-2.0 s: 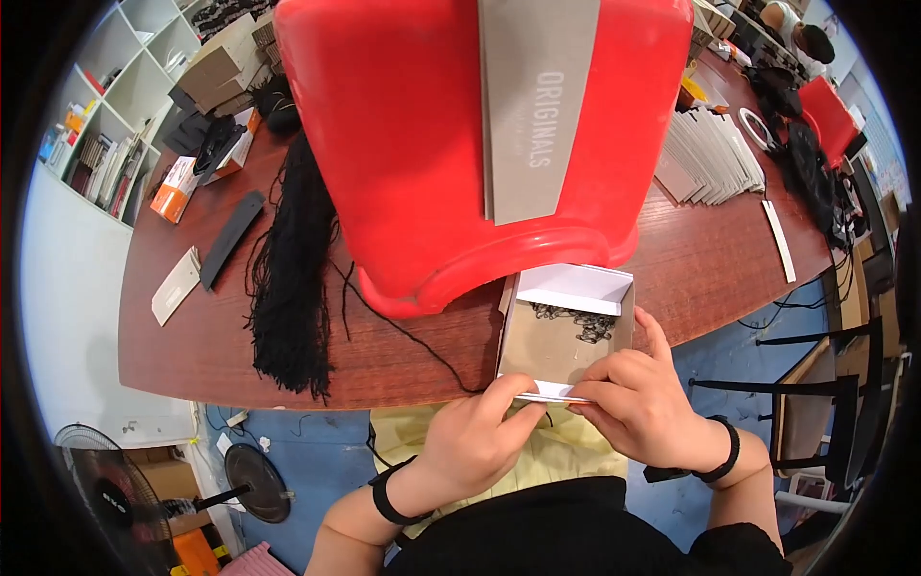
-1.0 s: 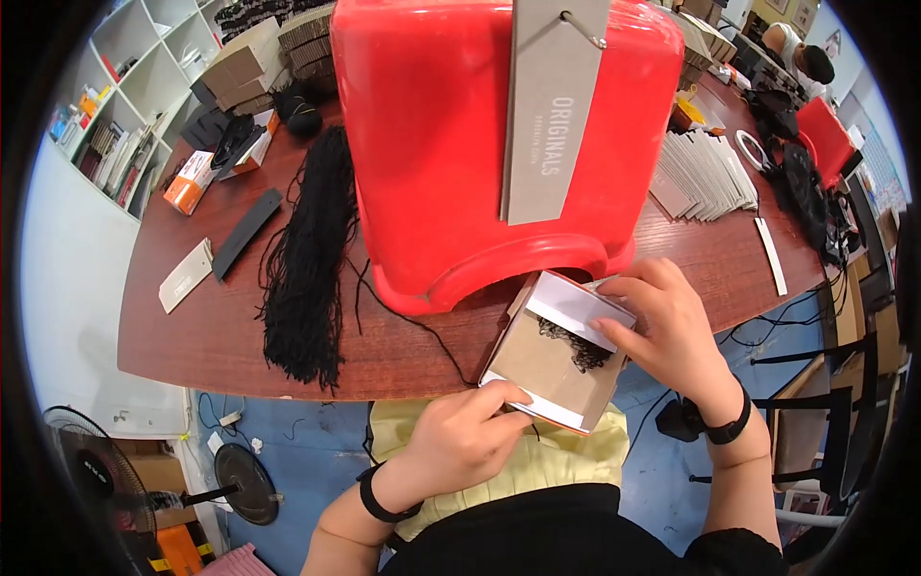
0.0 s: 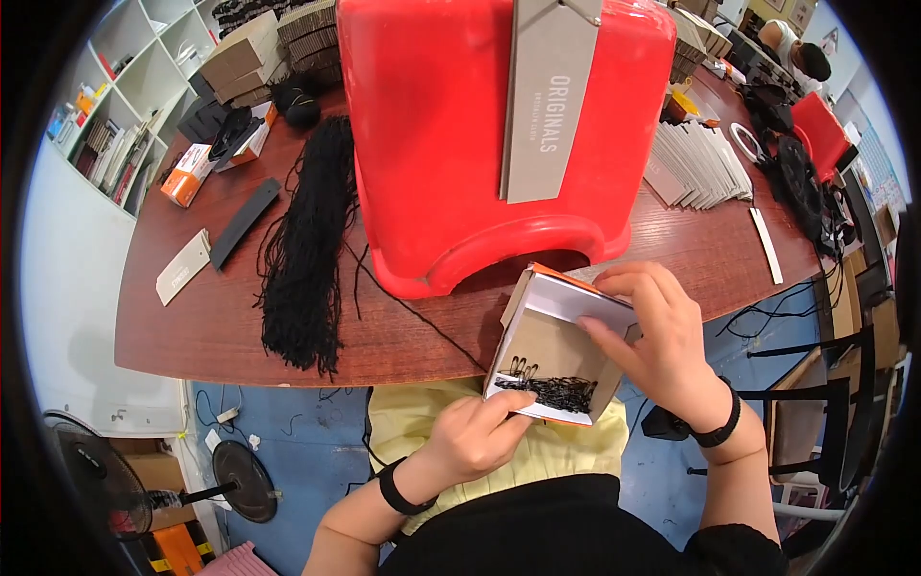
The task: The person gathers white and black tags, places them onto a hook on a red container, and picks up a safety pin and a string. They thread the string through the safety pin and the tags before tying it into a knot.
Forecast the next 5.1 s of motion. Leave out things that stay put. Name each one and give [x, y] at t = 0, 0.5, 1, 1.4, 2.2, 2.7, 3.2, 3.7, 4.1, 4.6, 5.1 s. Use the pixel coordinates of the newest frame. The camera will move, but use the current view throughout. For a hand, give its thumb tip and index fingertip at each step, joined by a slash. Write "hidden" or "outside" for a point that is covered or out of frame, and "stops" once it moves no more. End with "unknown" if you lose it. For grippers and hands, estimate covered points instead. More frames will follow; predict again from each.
small cardboard box of safety pins: [558, 347] [556, 351] [555, 346] [559, 354] [548, 333] [547, 321] [529, 301] [527, 293] stops
single black string: [449, 338] [447, 344] [447, 344] [450, 346] [448, 343] [444, 344] [430, 329] [410, 312] [392, 300] [402, 308] [411, 317]
left hand: [518, 420]/[522, 414] [518, 426]/[527, 421] [522, 424]/[534, 416] [527, 434]/[534, 425] [529, 415]/[541, 406] [544, 402]/[551, 393] [524, 374]/[530, 363] [472, 356]/[476, 343] [498, 316]/[501, 306] [527, 331]/[521, 323] [530, 337]/[528, 326]
right hand: [601, 316]/[612, 291] [588, 297]/[598, 296] [607, 303]/[597, 282] [578, 302]/[569, 277] [591, 284]/[585, 267] [608, 332]/[607, 303] [584, 292]/[585, 263] [558, 314]/[543, 291] [559, 289]/[555, 280] [568, 290]/[565, 282] [563, 307]/[568, 299]

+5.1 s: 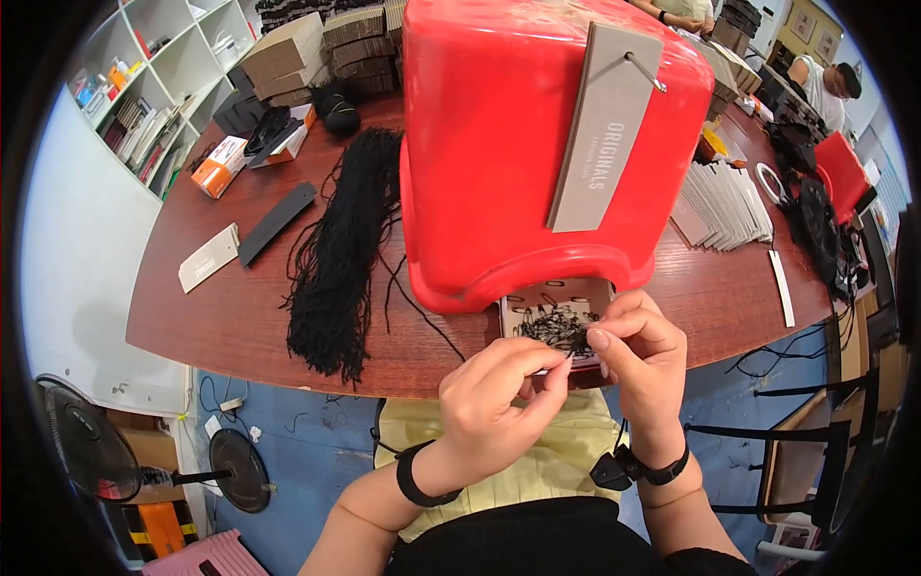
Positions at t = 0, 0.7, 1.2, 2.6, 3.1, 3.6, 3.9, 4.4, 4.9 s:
single black string: [446, 338] [452, 349] [489, 462] [558, 431] [567, 413] [570, 448] [571, 450] [572, 443] [560, 422]
black safety pin: [587, 330] [574, 366] hidden hidden hidden hidden hidden hidden hidden
left hand: [556, 366]/[556, 356] [550, 382]/[555, 366] [429, 446]/[433, 444] [537, 431]/[553, 434] [548, 459]/[568, 456] [553, 455]/[568, 450] [553, 456]/[565, 451] [554, 447]/[564, 441] [540, 431]/[558, 418]
right hand: [589, 341]/[595, 334] [580, 386]/[583, 365] [543, 492]/[511, 467] [583, 461]/[580, 439] [587, 446]/[577, 430] [585, 440]/[582, 429] [586, 443]/[585, 430] [582, 433]/[585, 422] [585, 424]/[578, 397]

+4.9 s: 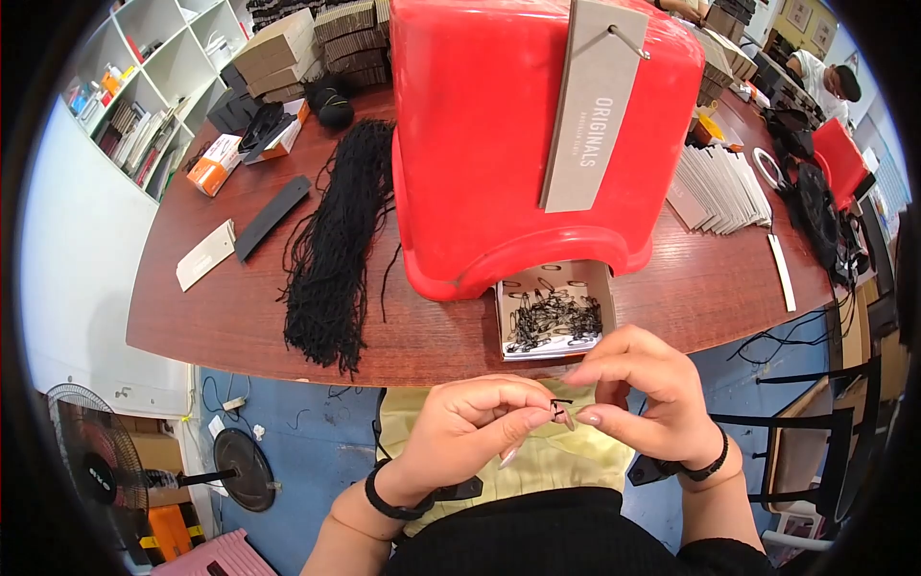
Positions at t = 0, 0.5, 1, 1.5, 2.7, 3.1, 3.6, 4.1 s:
single black string: [558, 406] [557, 410] [574, 392] [524, 421] [557, 446] [570, 444] [544, 390] [544, 415]
left hand: [538, 416]/[556, 402] [539, 419]/[554, 407] [543, 407]/[552, 394] [542, 426]/[550, 370] [547, 445]/[556, 440] [550, 443]/[555, 442] [538, 404]/[543, 383] [528, 386]/[547, 376]
right hand: [584, 408]/[576, 380] [572, 414]/[566, 401] [600, 388]/[596, 383] [566, 407]/[566, 396] [568, 419]/[562, 422] [565, 421]/[559, 422] [550, 405]/[571, 377] [559, 385]/[565, 374]

